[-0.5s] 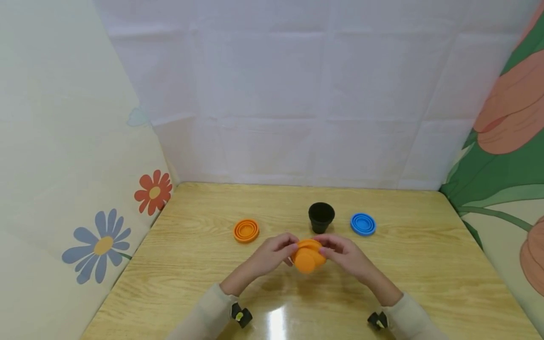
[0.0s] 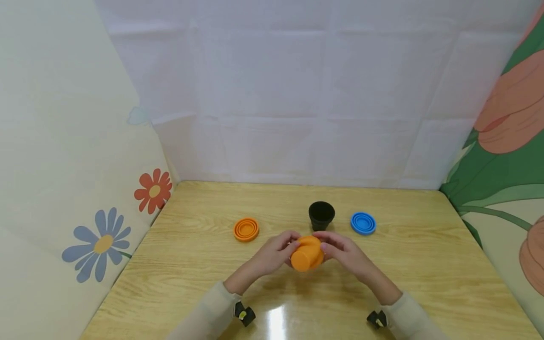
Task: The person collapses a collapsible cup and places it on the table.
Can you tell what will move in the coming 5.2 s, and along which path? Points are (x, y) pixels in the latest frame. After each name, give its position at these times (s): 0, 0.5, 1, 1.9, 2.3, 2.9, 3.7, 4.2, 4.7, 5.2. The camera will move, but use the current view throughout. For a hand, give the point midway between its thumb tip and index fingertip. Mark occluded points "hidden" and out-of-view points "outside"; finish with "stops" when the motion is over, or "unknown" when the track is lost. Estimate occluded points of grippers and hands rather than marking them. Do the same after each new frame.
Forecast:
right hand: (298, 238) (296, 241) (295, 242) (298, 239) (298, 242) (296, 250) (297, 243) (299, 244) (297, 241) (295, 246)

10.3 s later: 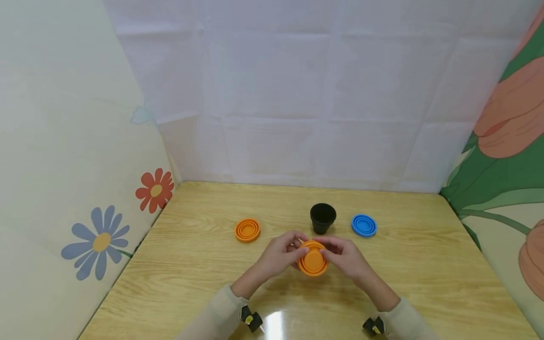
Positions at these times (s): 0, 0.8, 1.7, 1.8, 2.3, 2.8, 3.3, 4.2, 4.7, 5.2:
orange collapsible cup: (313, 259) (312, 258) (313, 254) (312, 252) (312, 246) (318, 252) (319, 256) (320, 256) (316, 253) (311, 249)
left hand: (291, 244) (288, 242) (289, 244) (289, 243) (287, 244) (291, 255) (294, 262) (287, 262) (282, 245) (280, 239)

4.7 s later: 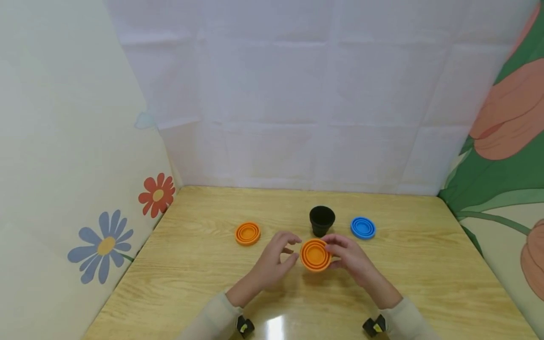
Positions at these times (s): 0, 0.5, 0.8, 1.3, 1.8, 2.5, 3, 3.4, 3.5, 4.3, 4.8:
orange collapsible cup: (316, 255) (311, 251) (308, 248) (301, 244) (294, 242) (286, 240) (283, 238) (282, 235) (283, 236) (282, 230) (282, 230)
left hand: (282, 247) (280, 241) (278, 240) (273, 238) (267, 236) (259, 232) (256, 231) (255, 229) (255, 229) (263, 222) (284, 217)
right hand: (305, 240) (301, 237) (299, 235) (293, 232) (284, 231) (276, 230) (273, 228) (273, 227) (274, 227) (294, 228) (312, 216)

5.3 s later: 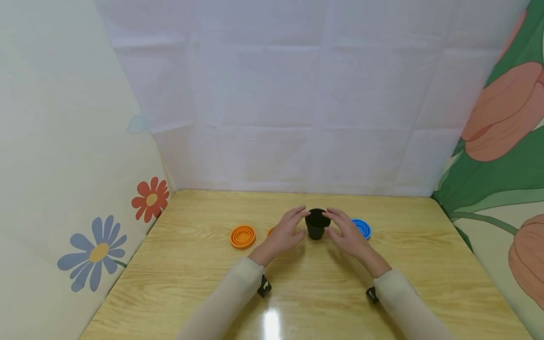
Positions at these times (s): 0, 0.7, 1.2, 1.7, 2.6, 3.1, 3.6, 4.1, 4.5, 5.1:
black collapsible cup: (317, 223) (315, 224) (314, 233) (313, 244) (310, 264) (309, 270) (308, 270) (308, 265) (309, 262) (307, 258)
left hand: (290, 221) (294, 220) (293, 224) (292, 232) (289, 250) (287, 255) (286, 256) (285, 255) (285, 254) (284, 248)
right hand: (306, 219) (302, 221) (302, 223) (302, 234) (299, 251) (297, 256) (296, 258) (296, 256) (297, 254) (297, 248)

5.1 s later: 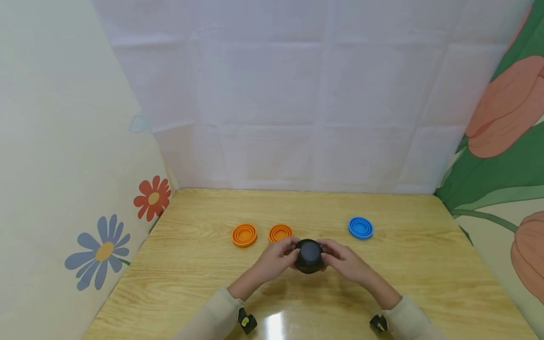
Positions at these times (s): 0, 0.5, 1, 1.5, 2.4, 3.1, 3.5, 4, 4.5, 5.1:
right hand: (298, 246) (295, 245) (300, 246) (298, 246) (299, 245) (304, 241) (302, 244) (307, 238) (302, 242) (302, 244)

